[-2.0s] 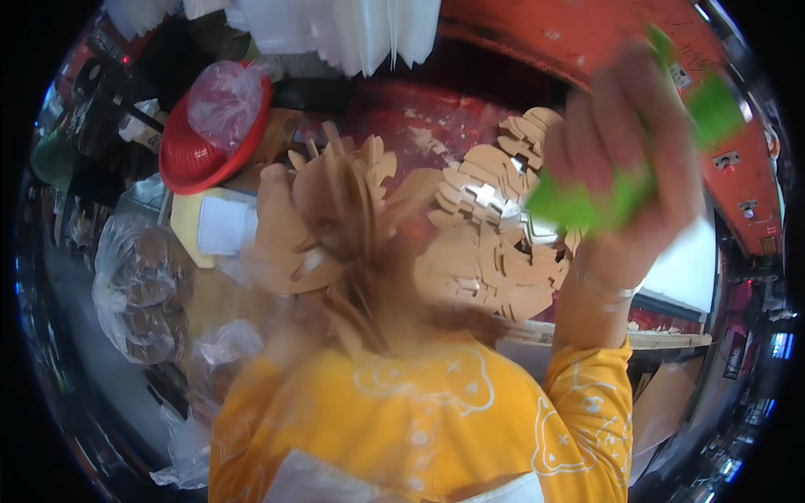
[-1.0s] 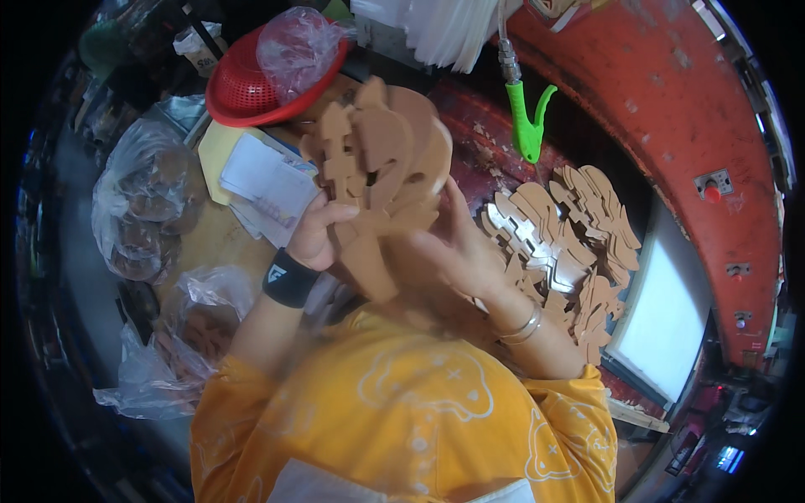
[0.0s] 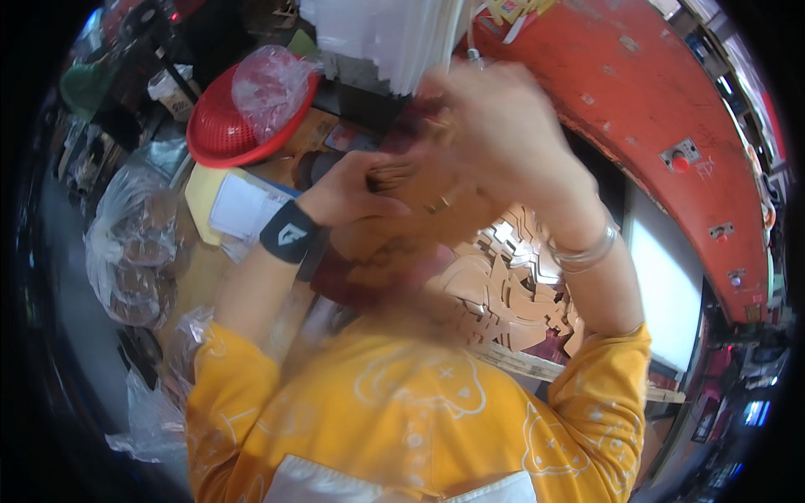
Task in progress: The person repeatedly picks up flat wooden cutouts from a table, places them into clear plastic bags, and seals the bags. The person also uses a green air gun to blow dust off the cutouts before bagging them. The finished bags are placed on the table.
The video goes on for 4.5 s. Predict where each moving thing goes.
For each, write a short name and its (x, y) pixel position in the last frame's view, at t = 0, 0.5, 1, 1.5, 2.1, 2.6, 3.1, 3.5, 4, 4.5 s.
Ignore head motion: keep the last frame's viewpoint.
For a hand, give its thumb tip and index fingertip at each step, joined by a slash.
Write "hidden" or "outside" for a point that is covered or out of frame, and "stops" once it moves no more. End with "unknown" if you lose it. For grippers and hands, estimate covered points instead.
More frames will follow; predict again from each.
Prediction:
stack of tan cutouts: (409, 207) (381, 165) (329, 203) (343, 171) (373, 193) (374, 222) (362, 184) (228, 230) (219, 374) (226, 346)
left hand: (405, 215)/(412, 156) (371, 208)/(374, 179) (336, 199)/(348, 170) (334, 173)/(357, 147) (359, 222)/(306, 155) (380, 244)/(352, 185) (342, 199)/(323, 149) (247, 284)/(220, 220) (215, 388)/(207, 365) (229, 365)/(225, 355)
right hand: (445, 151)/(455, 97) (421, 211)/(443, 125) (405, 249)/(430, 117) (387, 219)/(392, 114) (413, 202)/(415, 172) (411, 226)/(397, 193) (387, 211)/(393, 181) (221, 216)/(216, 196) (211, 363)/(209, 351) (211, 336)/(216, 336)

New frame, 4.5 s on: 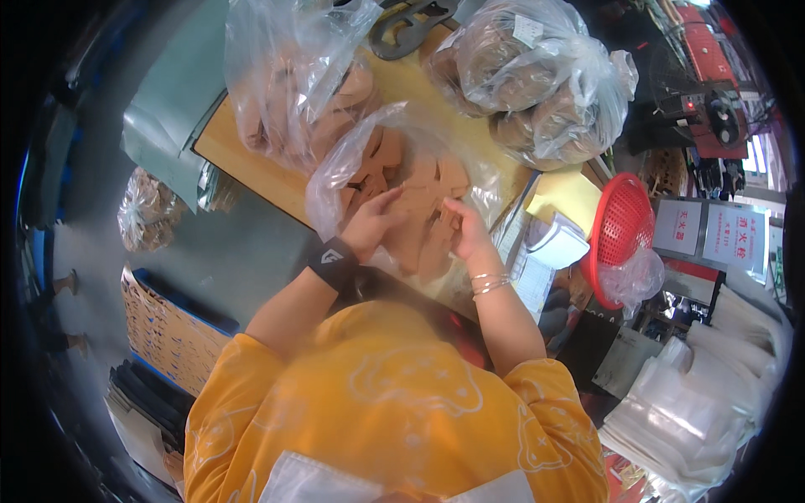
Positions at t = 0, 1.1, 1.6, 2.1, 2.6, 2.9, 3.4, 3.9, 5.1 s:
green air gun: (571, 457) (571, 457) (571, 457) (571, 457) (578, 439) (589, 465) outside outside (518, 502)
stack of tan cutouts: (425, 211) (435, 224) (406, 204) hidden hidden hidden hidden hidden hidden
stack of tan cutouts: hidden hidden hidden (497, 473) (497, 473) (497, 473) (487, 473) (491, 475) (552, 444)
open clear plastic bag: (390, 182) (459, 196) (428, 178) (529, 346) stops
left hand: (402, 215)/(403, 193) (459, 160)/(459, 151) (481, 97)/(489, 94) (577, 184)/(593, 148) (519, 446)/(527, 448) (506, 457)/(509, 457) (487, 476)/(495, 464) (486, 472)/(483, 464) (569, 429)/(571, 439)
right hand: (445, 200)/(434, 193) (439, 200)/(448, 190) (430, 192)/(440, 190) (510, 379)/(529, 354) (563, 432)/(578, 444) (581, 464)/(577, 467) outside outside (517, 494)/(524, 502)

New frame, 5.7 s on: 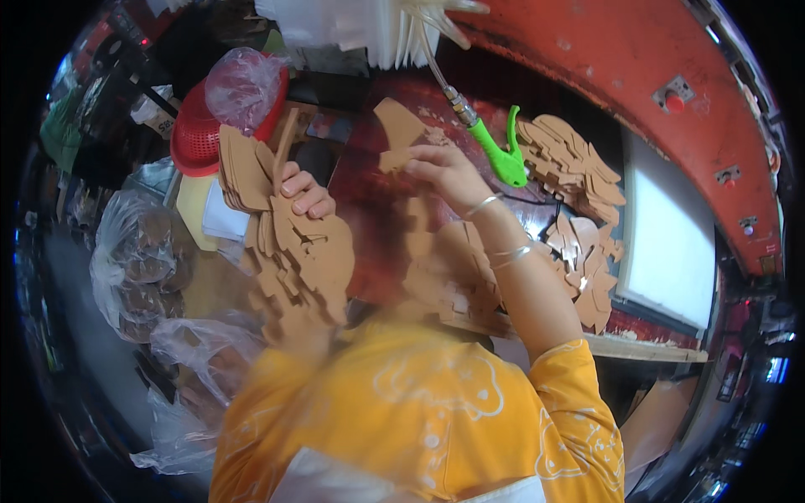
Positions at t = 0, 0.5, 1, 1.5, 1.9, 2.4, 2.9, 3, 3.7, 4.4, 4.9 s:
green air gun: (501, 156) (501, 156) (501, 156) (501, 156) (501, 156) (501, 156) (481, 134) (481, 132) (625, 149) (673, 182) (420, 103)
stack of tan cutouts: (287, 233) (305, 233) (297, 223) (362, 208) (371, 205) (321, 213) (340, 217) (339, 218) (363, 130) (344, 160) (405, 232)
stack of tan cutouts: (455, 270) (455, 270) (455, 270) (455, 270) (459, 279) (439, 249) (446, 251) stops
single tan cutout: (405, 145) (352, 146) (596, 176) (602, 263) (602, 263) (602, 263) hidden hidden hidden hidden hidden
left hand: (275, 181)/(278, 178) (293, 186)/(311, 162) (289, 168)/(295, 162) (360, 158)/(376, 154) (371, 157)/(385, 157) (324, 148)/(339, 145) (320, 167)/(360, 143) (321, 174)/(365, 141) (321, 128)/(335, 105) (302, 124)/(342, 93) (393, 238)/(404, 194)
right hand: (404, 165)/(396, 169) (381, 166)/(374, 163) (620, 201)/(615, 204) (623, 254)/(643, 243) (458, 268)/(471, 246) (418, 237)/(427, 212) (491, 155)/(506, 122) (486, 156)/(501, 124) (652, 141)/(602, 69) (728, 201)/(695, 135) (463, 103)/(389, 141)

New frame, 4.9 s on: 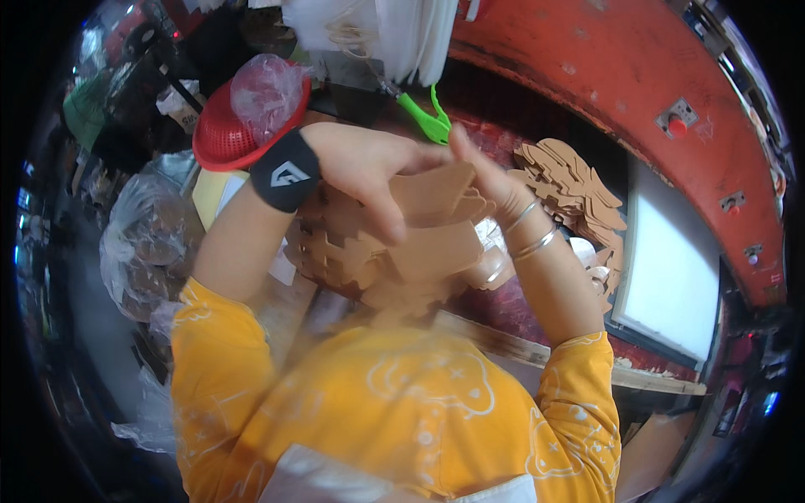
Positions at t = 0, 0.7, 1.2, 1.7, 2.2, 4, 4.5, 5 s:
green air gun: (428, 121) (428, 121) (428, 121) (445, 115) (452, 60) (423, 108) stops
stack of tan cutouts: (396, 233) (374, 224) (387, 226) (332, 200) (301, 179) (277, 362) (207, 391) (203, 423)
left hand: (387, 240)/(404, 202) (339, 218)/(328, 206) (361, 223)/(388, 208) (316, 209)/(335, 194) (273, 202)/(310, 185) (261, 359)/(265, 337) (216, 394)/(210, 381) (204, 433)/(202, 417)
right hand: (459, 119)/(392, 151) (446, 244)/(397, 223) (453, 267)/(434, 229) (450, 141)/(456, 104) (424, 38)/(414, 28) (291, 319)/(262, 296) (224, 396)/(205, 370) (191, 377)/(196, 374)

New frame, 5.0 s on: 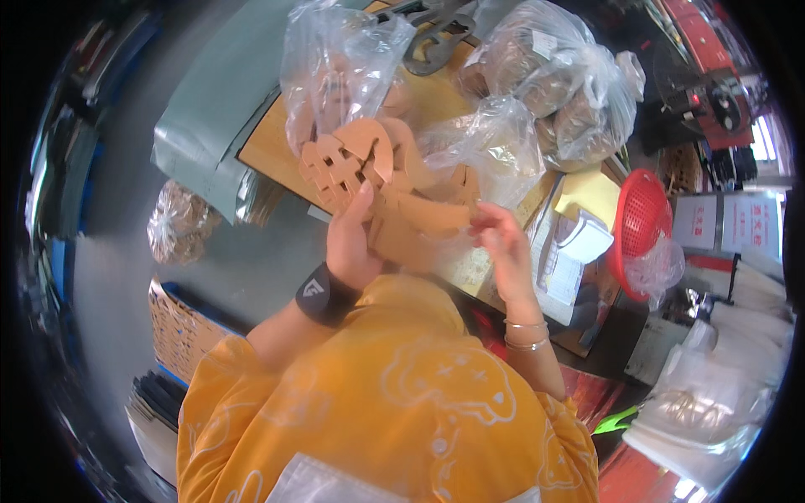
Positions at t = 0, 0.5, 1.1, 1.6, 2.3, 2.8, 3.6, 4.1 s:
stack of tan cutouts: (384, 189) (357, 182) (445, 153) (392, 252) (521, 217) (493, 230) (459, 216) (459, 205)
open clear plastic bag: (478, 163) (471, 179) (441, 239) (500, 176) (455, 169) (454, 186) (450, 198) (462, 197)
left hand: (366, 187)/(386, 179) (333, 189)/(355, 166) (487, 288)/(493, 274) (350, 262)/(355, 239) (474, 216)/(471, 207) (442, 212)/(440, 198) (445, 272)/(443, 262) (447, 215)/(440, 194)
right hand: (484, 221)/(477, 215) (422, 270)/(426, 274) (474, 160)/(472, 122) (420, 232)/(400, 184) (549, 210)/(528, 195) (516, 217)/(503, 218) (470, 202)/(462, 199) (457, 227)/(469, 211)

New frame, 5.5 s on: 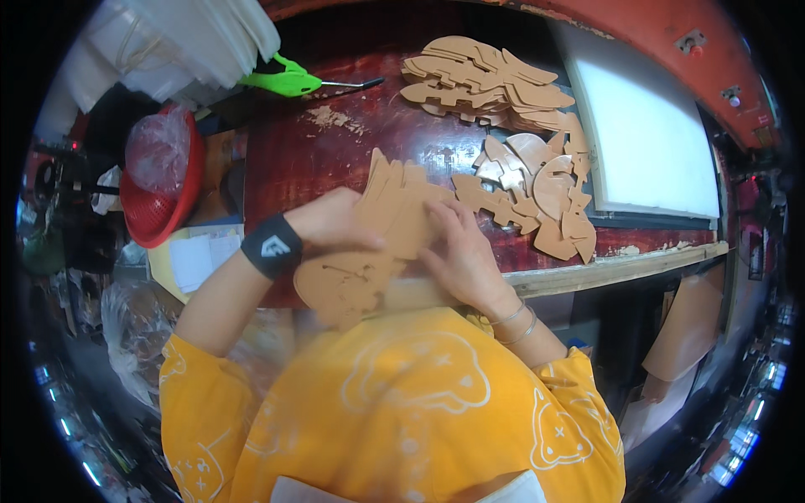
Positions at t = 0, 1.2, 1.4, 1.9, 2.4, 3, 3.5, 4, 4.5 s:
green air gun: (283, 82) (406, 102) (506, 120) (507, 111) (483, 113) (341, 89) stops
stack of tan cutouts: (375, 239) (333, 182) (322, 178) (328, 176) (317, 164) (333, 239) (326, 189) (369, 208) (377, 204)
left hand: (382, 242)/(384, 215) (294, 178)/(315, 158) (301, 182)/(315, 160) (315, 177)/(327, 154) (318, 179)/(324, 169) (347, 224)/(360, 195) (240, 240)/(242, 230) (316, 250)/(324, 221) (280, 110)/(286, 135)
right hand: (428, 248)/(433, 204) (332, 59)/(295, 65) (470, 41)/(408, 53) (467, 99)/(417, 100) (406, 109)/(391, 114) (317, 200)/(295, 142) (357, 196)/(341, 186) (410, 229)/(397, 214) (415, 234)/(399, 221)

